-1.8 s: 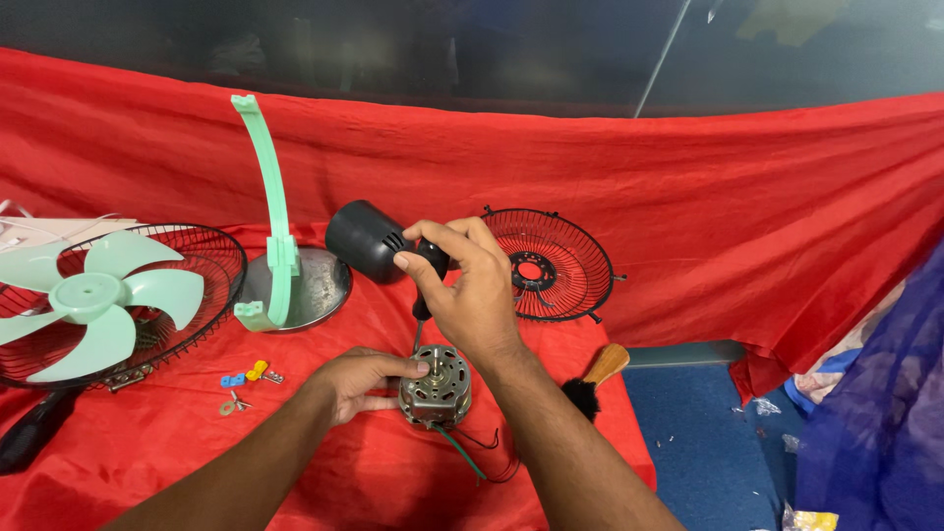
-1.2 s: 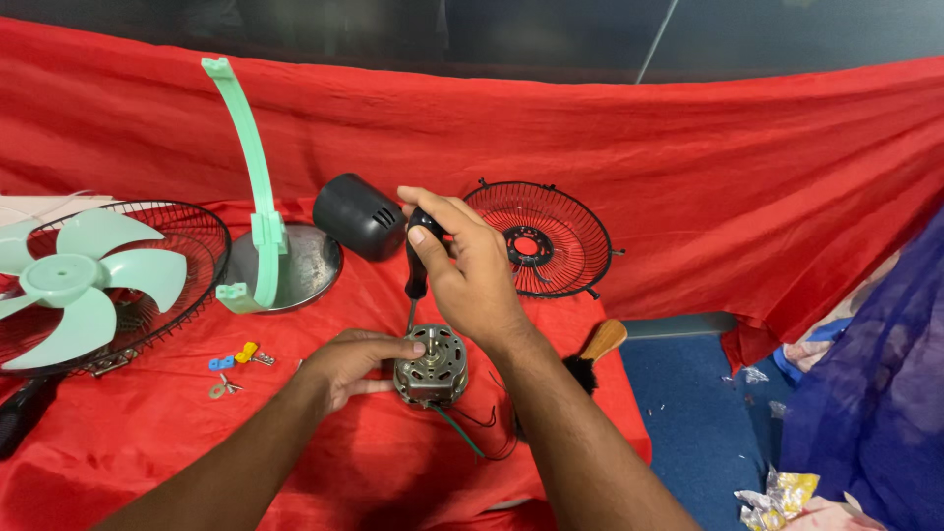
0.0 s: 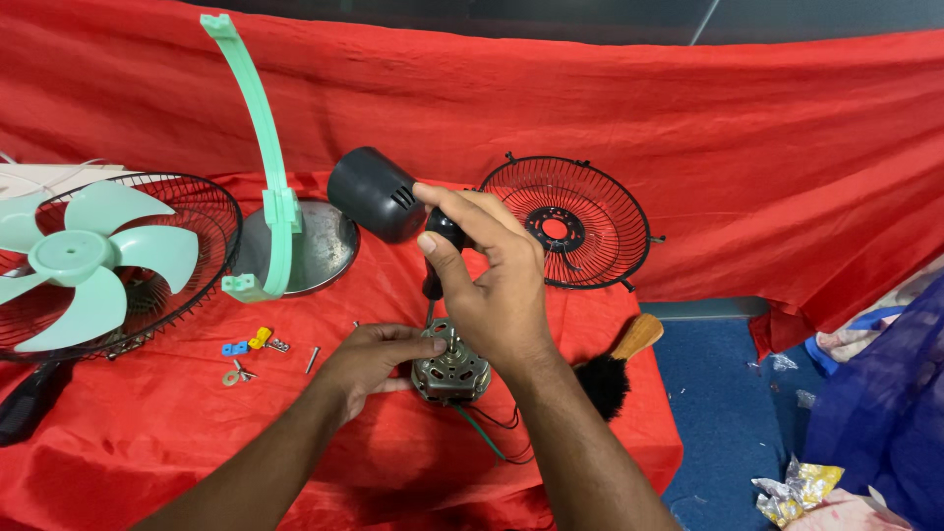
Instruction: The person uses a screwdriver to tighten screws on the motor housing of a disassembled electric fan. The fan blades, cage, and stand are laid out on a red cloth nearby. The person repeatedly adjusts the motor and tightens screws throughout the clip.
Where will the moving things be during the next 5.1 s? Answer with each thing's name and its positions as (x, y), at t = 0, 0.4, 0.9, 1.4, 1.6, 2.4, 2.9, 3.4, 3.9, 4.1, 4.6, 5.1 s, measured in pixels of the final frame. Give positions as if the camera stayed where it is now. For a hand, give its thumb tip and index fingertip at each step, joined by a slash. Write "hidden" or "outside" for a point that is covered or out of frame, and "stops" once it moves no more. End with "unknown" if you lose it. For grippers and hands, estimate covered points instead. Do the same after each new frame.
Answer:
black-handled screwdriver: (435, 277) (430, 282) (419, 280) (412, 278) (414, 280) (429, 272) (439, 275) (448, 281) (448, 279) (440, 275) (436, 270) (430, 270)
right hand: (424, 237)/(420, 188) (418, 236)/(418, 185) (410, 236)/(406, 194) (415, 235)/(404, 180) (416, 238)/(402, 182) (433, 230)/(423, 173) (428, 237)/(422, 186) (425, 246)/(429, 199) (445, 241)/(431, 185) (421, 242)/(426, 195) (429, 244)/(428, 176) (429, 235)/(418, 173)

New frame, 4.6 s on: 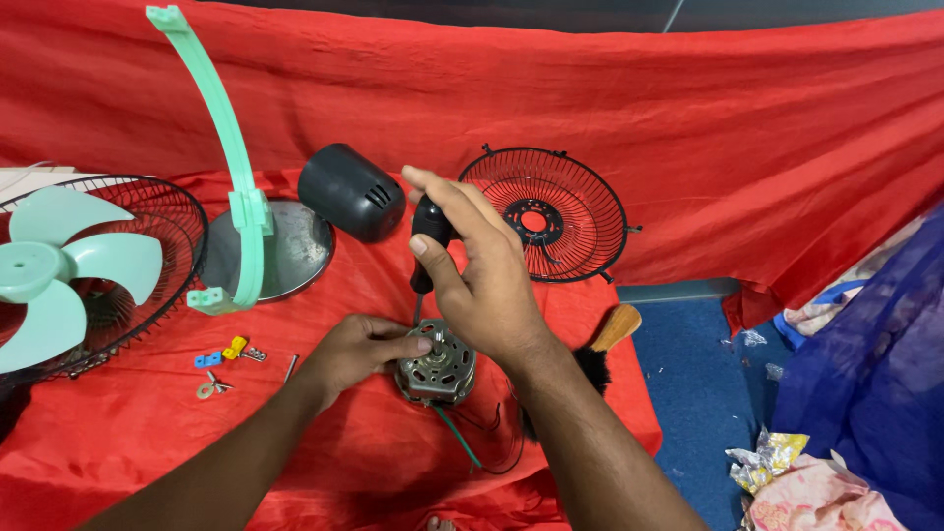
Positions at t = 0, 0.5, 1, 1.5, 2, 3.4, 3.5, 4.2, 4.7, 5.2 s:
black-handled screwdriver: (423, 268) (418, 269) (429, 280) (430, 288) (432, 282) (433, 283) (432, 283) (432, 287) (429, 288) (424, 288)
left hand: (426, 345)/(426, 349) (419, 341)/(415, 345) (414, 341)/(410, 348) stops
right hand: (415, 242)/(411, 170) (415, 233)/(400, 168) (415, 243)/(408, 192) (398, 253)/(407, 202) (426, 241)/(412, 175) (432, 245)/(418, 183) (426, 245)/(415, 191) (437, 243)/(419, 186) (413, 248)/(406, 195) (410, 250)/(388, 193)

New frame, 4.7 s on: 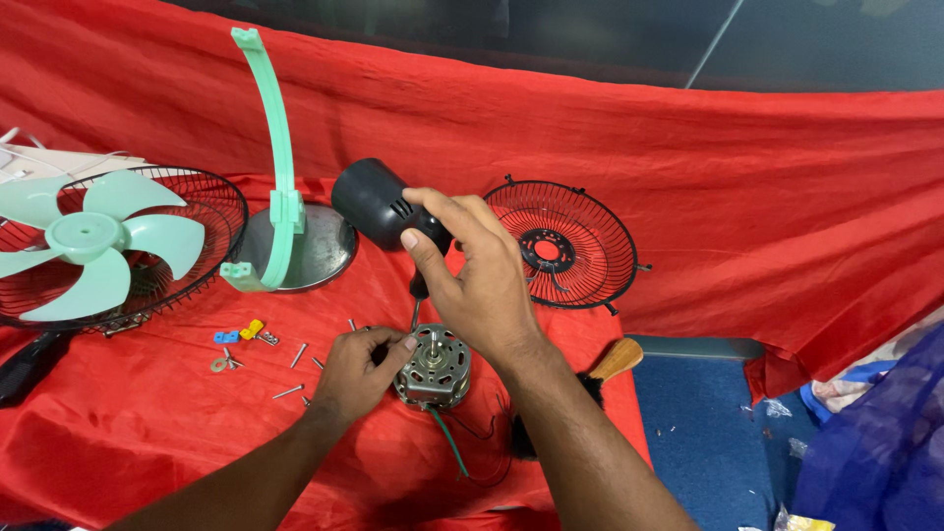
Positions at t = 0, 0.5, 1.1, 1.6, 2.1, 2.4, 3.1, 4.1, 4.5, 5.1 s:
right hand: (412, 240)/(412, 193) (408, 241)/(395, 188) (411, 259)/(400, 190) (402, 247)/(409, 193) (410, 249)/(412, 193) (406, 239)/(407, 192) (398, 243)/(411, 204) (406, 241)/(414, 195) (420, 244)/(420, 194) (432, 240)/(425, 187)

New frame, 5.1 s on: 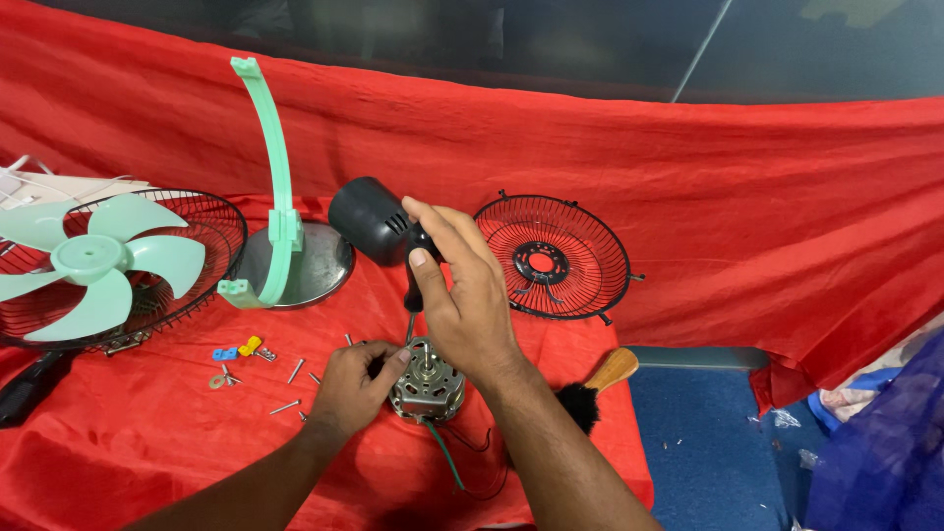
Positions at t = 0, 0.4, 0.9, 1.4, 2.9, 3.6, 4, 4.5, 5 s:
right hand: (418, 252)/(411, 201) (388, 261)/(404, 216) (413, 254)/(411, 198) (388, 252)/(398, 210) (389, 254)/(386, 225) (399, 246)/(381, 211) (388, 247)/(389, 221) (401, 246)/(390, 203) (390, 248)/(395, 213)

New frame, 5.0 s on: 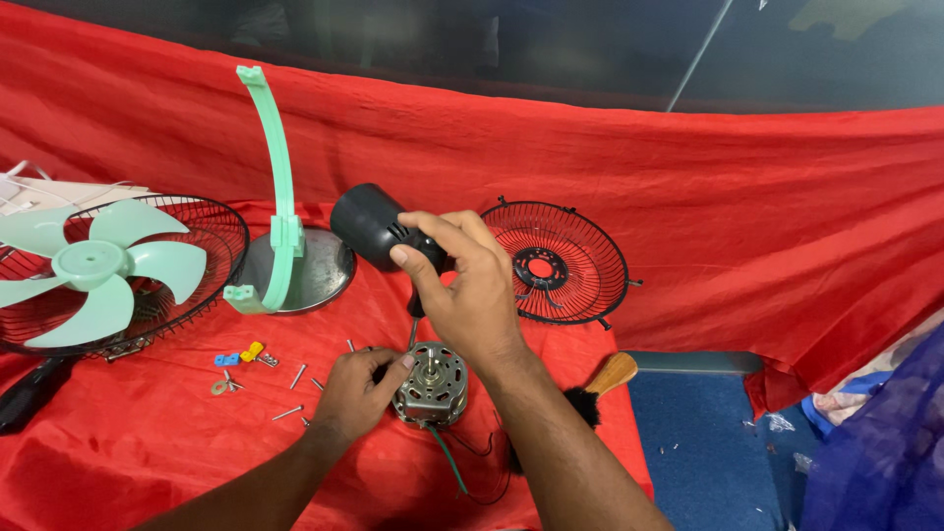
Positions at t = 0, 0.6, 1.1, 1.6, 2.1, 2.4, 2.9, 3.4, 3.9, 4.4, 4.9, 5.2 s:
right hand: (400, 252)/(405, 217) (399, 262)/(403, 219) (421, 254)/(411, 207) (389, 264)/(405, 228) (411, 262)/(408, 214) (392, 269)/(403, 225) (414, 270)/(403, 214) (404, 269)/(405, 215) (391, 277)/(399, 230) (404, 278)/(395, 230) (390, 276)/(391, 240) (406, 274)/(396, 226)

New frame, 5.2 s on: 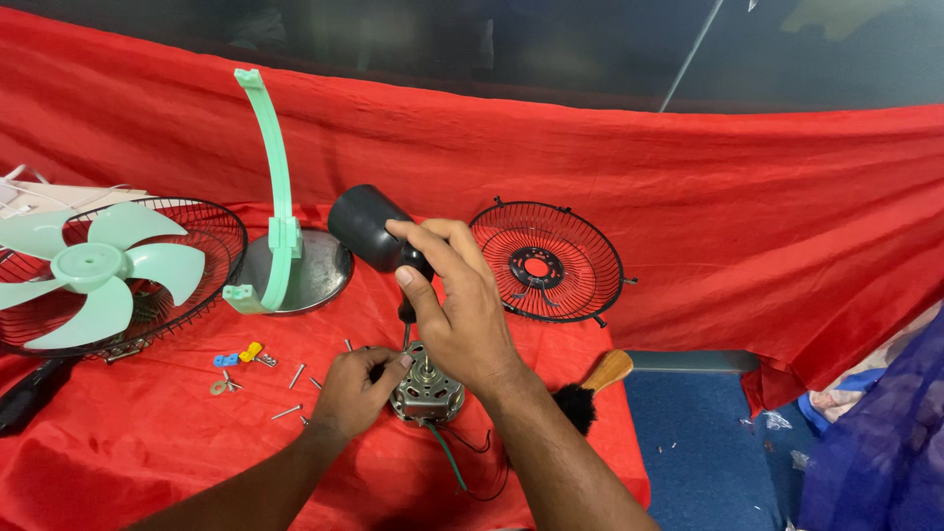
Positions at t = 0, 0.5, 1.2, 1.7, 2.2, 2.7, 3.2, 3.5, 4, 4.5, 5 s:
right hand: (404, 273)/(394, 226) (390, 270)/(392, 239) (386, 270)/(394, 231) (383, 276)/(382, 228) (399, 268)/(391, 216) (382, 272)/(389, 236) (403, 274)/(391, 229) (385, 273)/(390, 240) (398, 271)/(393, 224) (392, 269)/(390, 229) (386, 274)/(393, 233)

